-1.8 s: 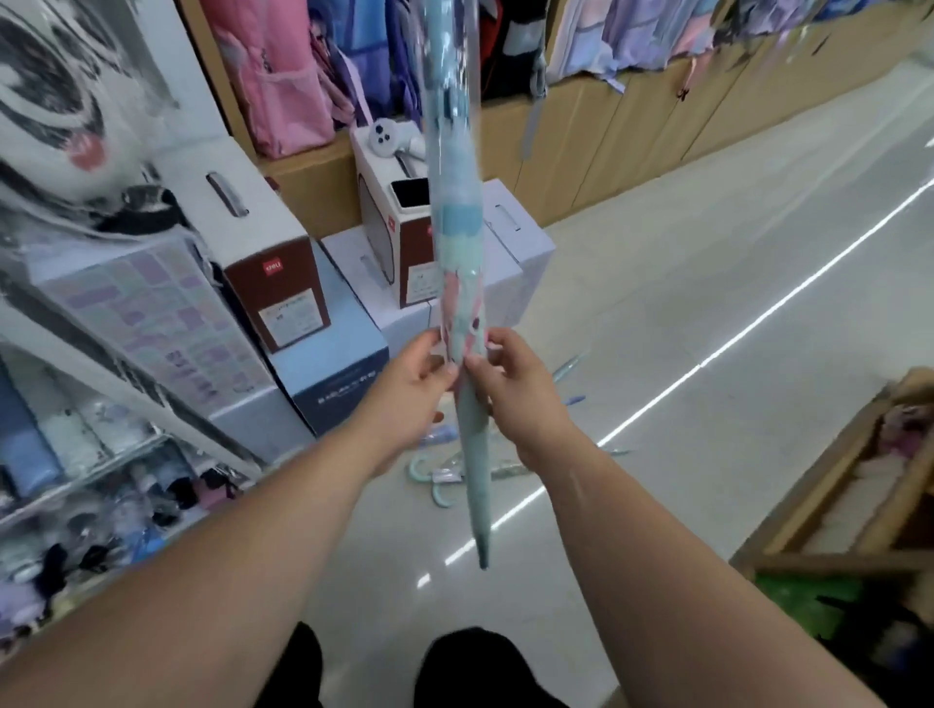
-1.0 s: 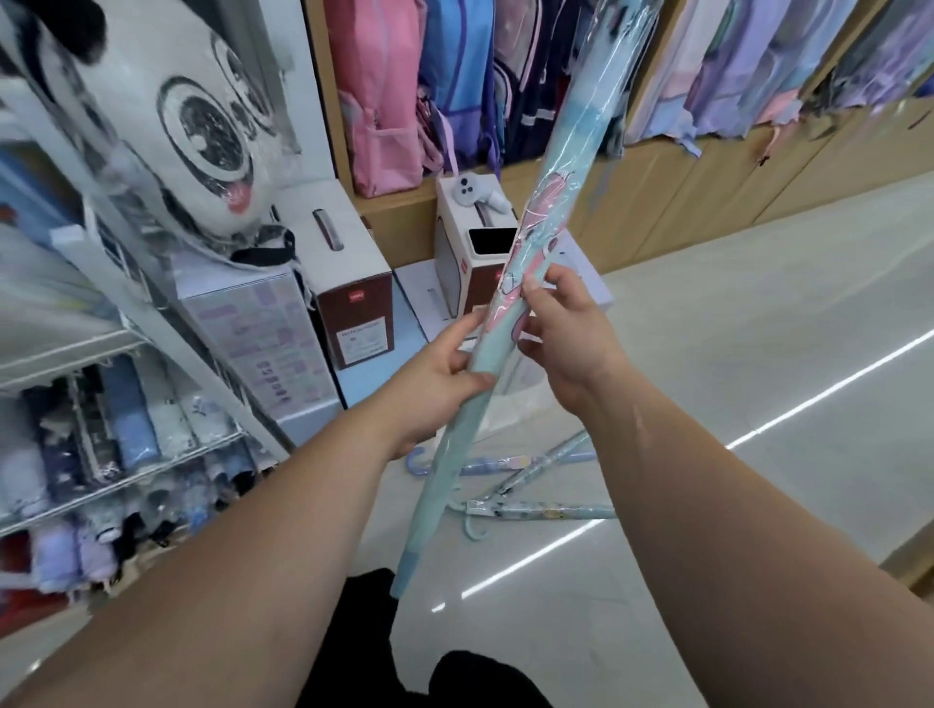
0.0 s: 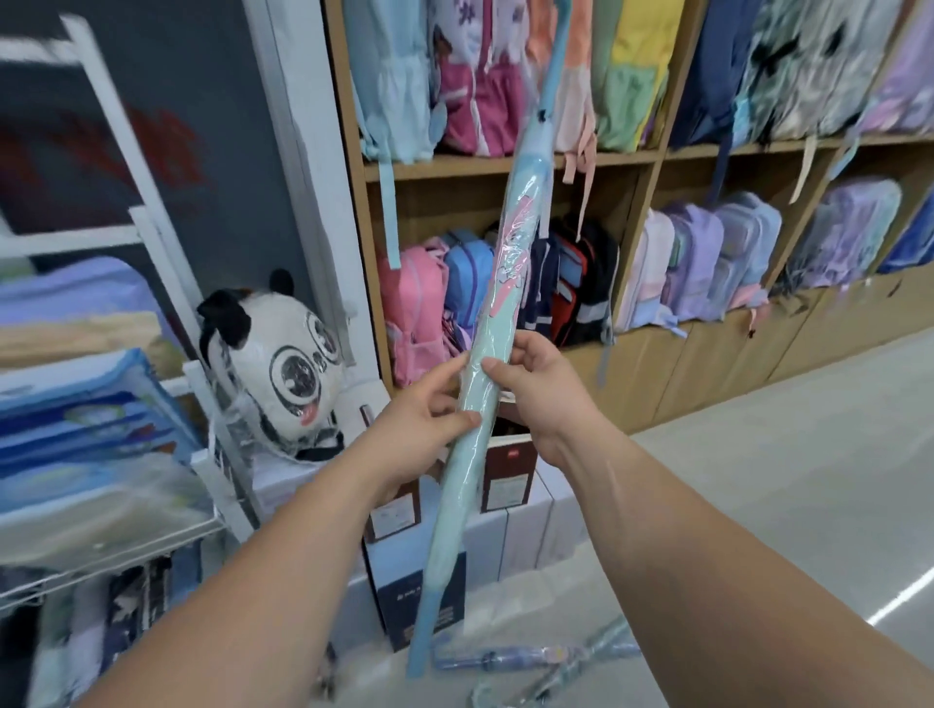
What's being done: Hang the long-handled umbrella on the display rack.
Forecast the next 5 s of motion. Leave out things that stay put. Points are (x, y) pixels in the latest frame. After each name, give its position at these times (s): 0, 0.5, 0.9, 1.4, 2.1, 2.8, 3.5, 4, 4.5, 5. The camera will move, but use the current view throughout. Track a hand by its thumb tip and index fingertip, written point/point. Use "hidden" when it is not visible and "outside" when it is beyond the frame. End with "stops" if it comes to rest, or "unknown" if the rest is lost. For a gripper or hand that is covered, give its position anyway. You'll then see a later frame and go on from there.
teal umbrella with pink cartoon print: (504, 292) (299, 96) outside outside outside outside outside outside outside outside
left hand: (477, 416)/(480, 347) (273, 292)/(273, 199) (142, 155)/(106, 31) (45, 27)/outside outside outside outside outside outside outside
right hand: (486, 365)/(489, 344) (290, 226)/(300, 201) (110, 64)/outside outside outside outside outside outside outside outside

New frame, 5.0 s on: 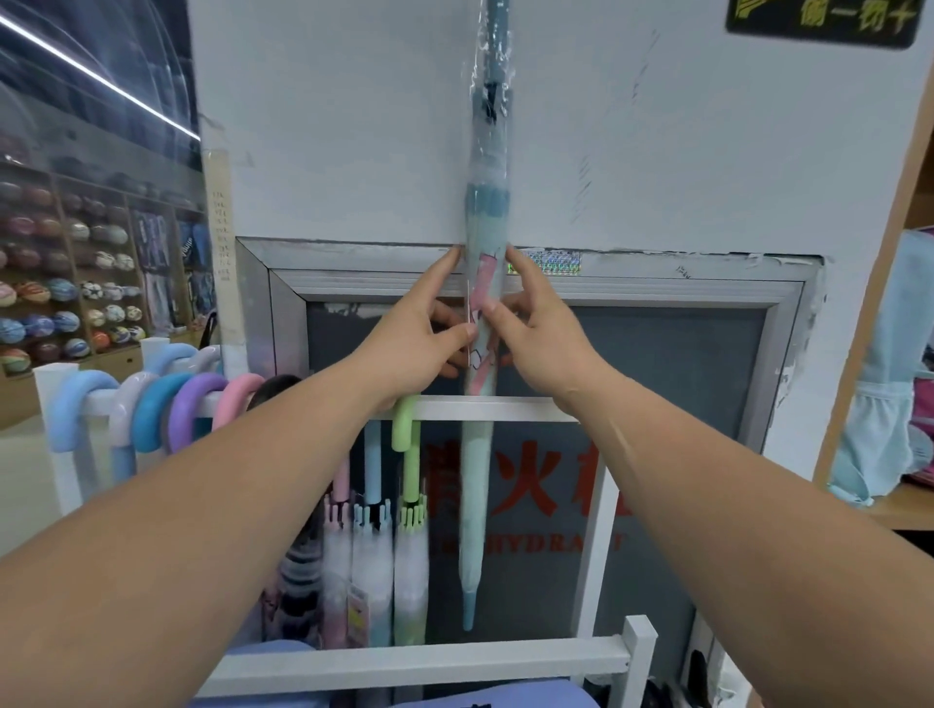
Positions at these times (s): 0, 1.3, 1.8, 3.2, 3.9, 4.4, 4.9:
teal umbrella with pink cartoon print: (483, 309) (465, 447) (471, 489) (442, 598) (461, 586) (461, 586) hidden
left hand: (476, 324)/(459, 243) (469, 356)/(468, 309) (460, 213)/(445, 184) (468, 447)/(460, 390) (600, 499)/(575, 423) outside outside
right hand: (483, 298)/(500, 241) (481, 339)/(479, 297) (469, 382)/(469, 357) (463, 414)/(456, 376) (651, 521)/(649, 479) outside unknown

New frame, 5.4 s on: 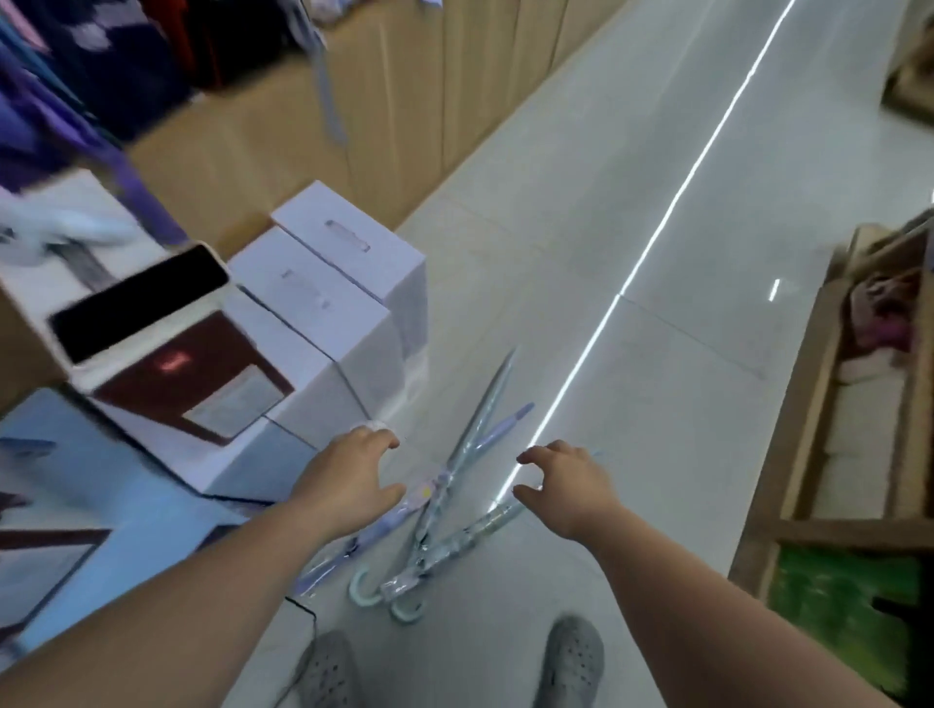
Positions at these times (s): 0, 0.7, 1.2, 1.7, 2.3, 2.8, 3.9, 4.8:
mint umbrella with yellow cartoon print: (470, 536) (505, 513) (524, 517) (634, 456) (881, 241) hidden hidden hidden
left hand: (407, 483)/(398, 438) (502, 517)/(496, 497) (518, 522)/(519, 512) (633, 462)/(636, 453) (839, 207)/(798, 192) unknown
right hand: (513, 485)/(517, 456) (518, 506)/(518, 491) (551, 500)/(549, 494) (654, 450)/(660, 408) (913, 355)/(885, 307) unknown

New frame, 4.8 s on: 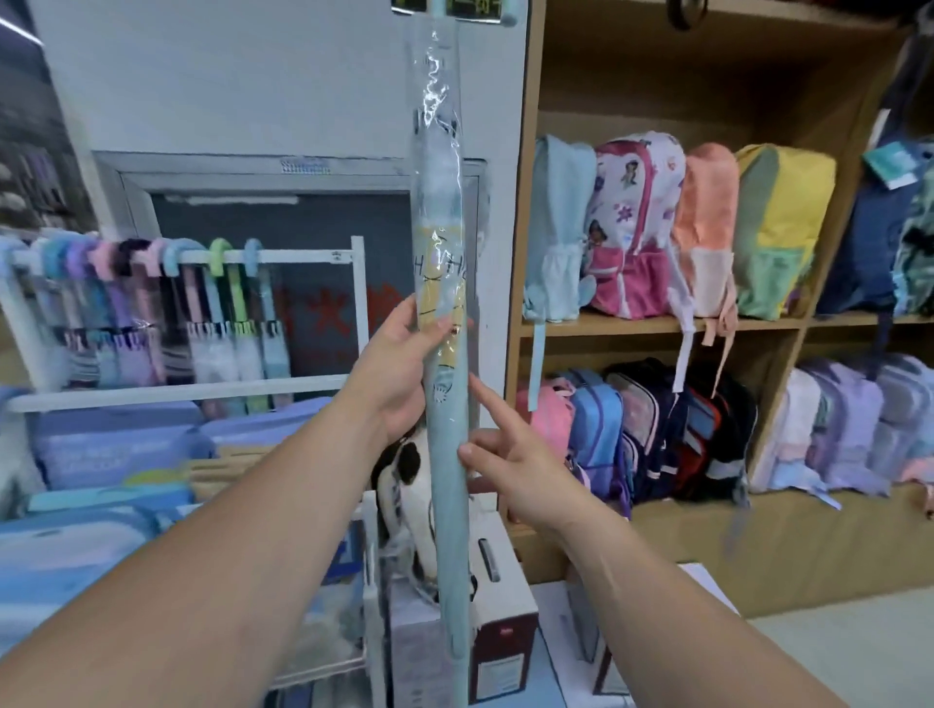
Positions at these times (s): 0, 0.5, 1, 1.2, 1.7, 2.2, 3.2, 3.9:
mint umbrella with yellow cartoon print: (442, 314) (392, 230) (375, 108) (345, 80) (258, 12) outside (228, 3) (264, 86)
left hand: (449, 322)/(455, 299) (409, 343)/(396, 284) (370, 296)/(361, 240) (344, 267)/(338, 211) (294, 195)/(282, 134) (261, 142)/(239, 69) (271, 179)/(251, 115) (280, 173)/(254, 118)
right hand: (463, 444)/(467, 376) (414, 330)/(426, 273) (380, 222)/(390, 170) (357, 241)/(359, 183) (301, 186)/(294, 121) (272, 129)/(261, 59) (279, 169)/(268, 105) (290, 226)/(289, 161)

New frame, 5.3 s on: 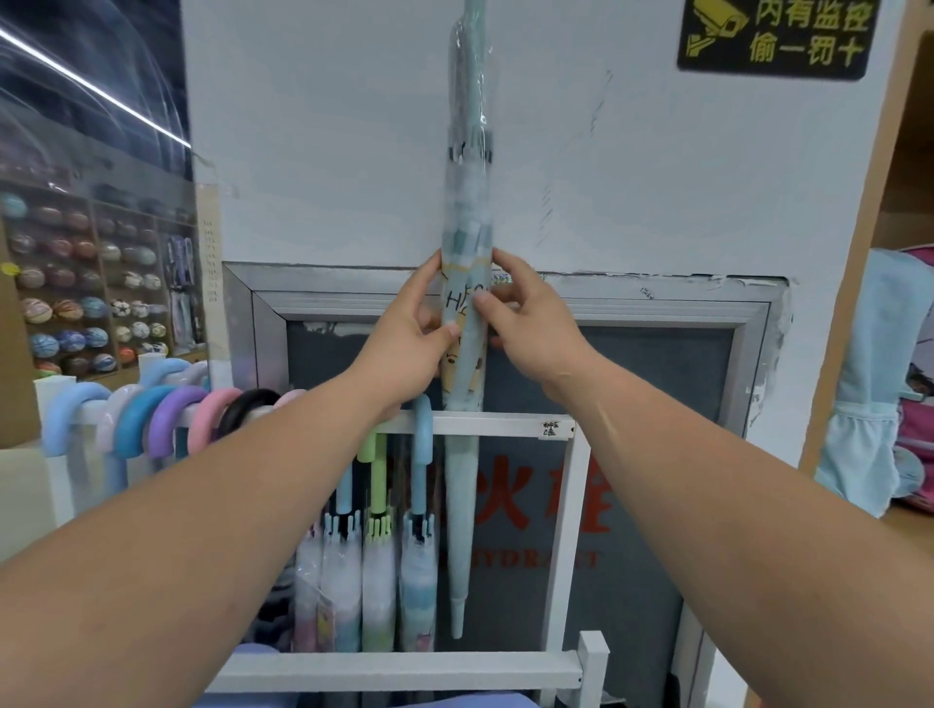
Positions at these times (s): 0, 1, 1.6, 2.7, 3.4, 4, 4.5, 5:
mint umbrella with yellow cartoon print: (466, 321) (469, 425) (479, 507) (473, 634) (477, 633) (471, 655) hidden hidden
left hand: (457, 325)/(447, 252) (467, 359)/(464, 314) (466, 259)/(452, 233) (488, 442)/(476, 403) (463, 493)/(454, 386) outside/(638, 646) unknown
right hand: (479, 293)/(483, 249) (476, 327)/(477, 288) (468, 402)/(470, 365) (476, 421)/(477, 416) (478, 429)/(479, 388) outside unknown

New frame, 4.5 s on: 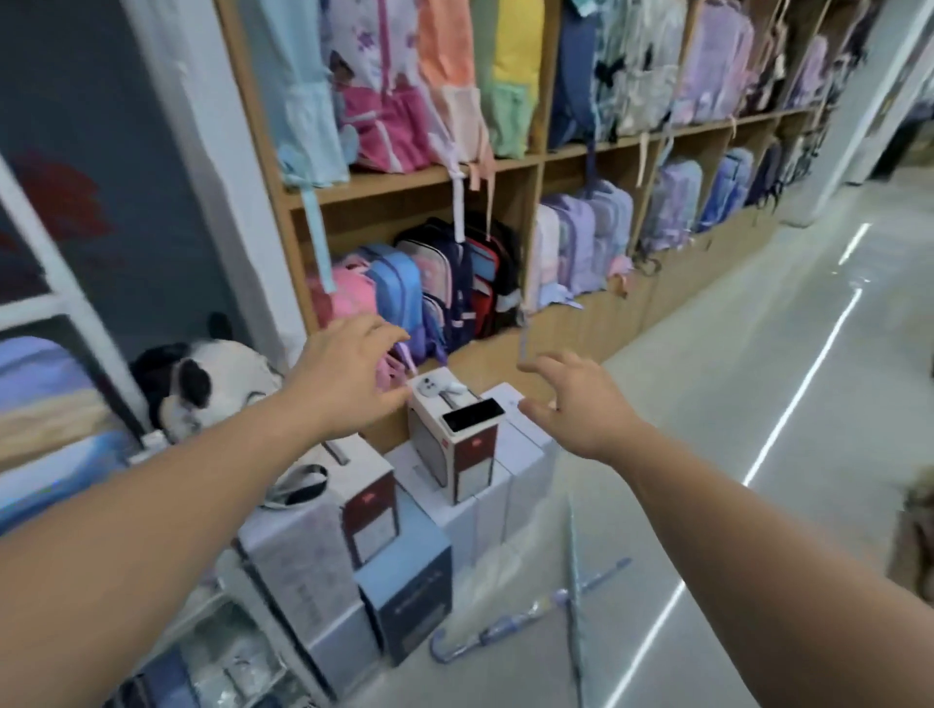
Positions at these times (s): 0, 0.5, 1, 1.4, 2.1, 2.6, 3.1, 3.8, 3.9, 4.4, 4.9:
mint umbrella with yellow cartoon print: (575, 620) (575, 620) (575, 620) (575, 620) (574, 610) (610, 588) (688, 501) (730, 333) (707, 323) (612, 274) (560, 216)
left hand: (415, 388)/(401, 341) (547, 454)/(540, 416) (584, 499)/(580, 473) (580, 567)/(578, 546) (578, 611)/(570, 592) (610, 596)/(609, 569) (685, 513)/(686, 479) (701, 356)/(735, 315) (678, 348)/(706, 308) (595, 273)/(610, 238) (545, 247)/(545, 246)
right hand: (520, 402)/(519, 367) (620, 460)/(616, 435) (637, 522)/(632, 501) (612, 580)/(609, 562) (584, 614)/(579, 597) (615, 602)/(616, 578) (693, 522)/(697, 495) (776, 343)/(767, 306) (764, 333)/(748, 298) (677, 286)/(672, 274) (609, 248)/(608, 238)

